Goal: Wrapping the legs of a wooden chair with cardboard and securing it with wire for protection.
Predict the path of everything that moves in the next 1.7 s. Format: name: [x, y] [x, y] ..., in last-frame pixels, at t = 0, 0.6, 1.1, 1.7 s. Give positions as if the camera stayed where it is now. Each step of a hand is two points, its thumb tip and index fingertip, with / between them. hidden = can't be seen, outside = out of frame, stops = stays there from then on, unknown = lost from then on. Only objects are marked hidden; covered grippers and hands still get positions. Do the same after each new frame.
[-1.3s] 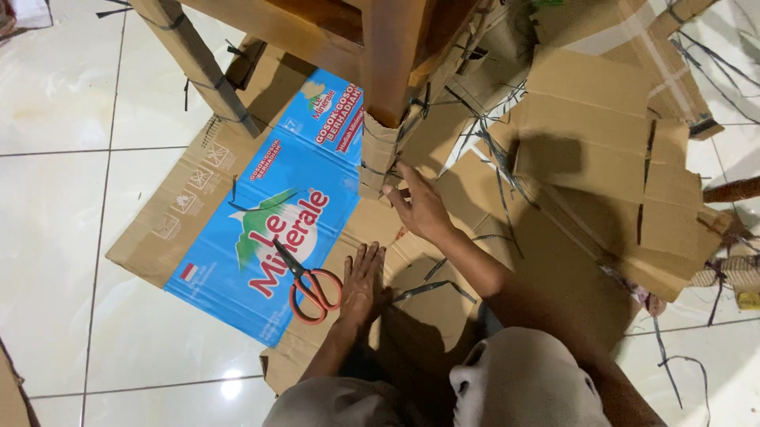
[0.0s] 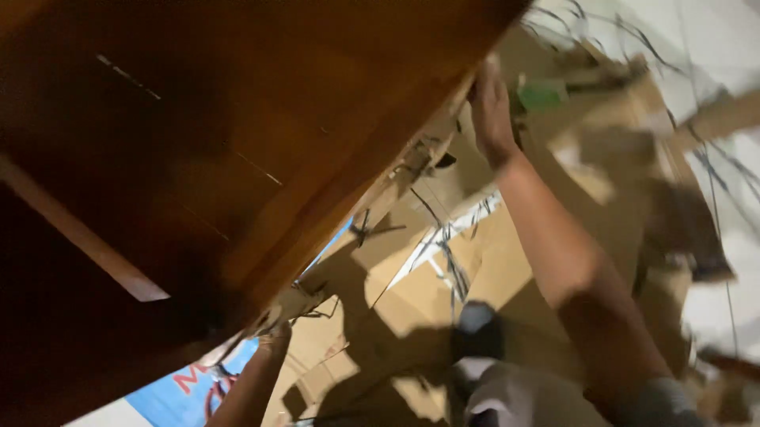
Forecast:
brown wooden chair: [249, 148] [269, 122] [311, 128] [480, 19]
left hand: [246, 306]/[242, 308] [242, 302]/[233, 306] [239, 240]/[223, 231] [290, 68]/[298, 61]
right hand: [487, 69]/[478, 45] [476, 86]/[480, 75] [531, 103]/[539, 91] [656, 148]/[664, 139]

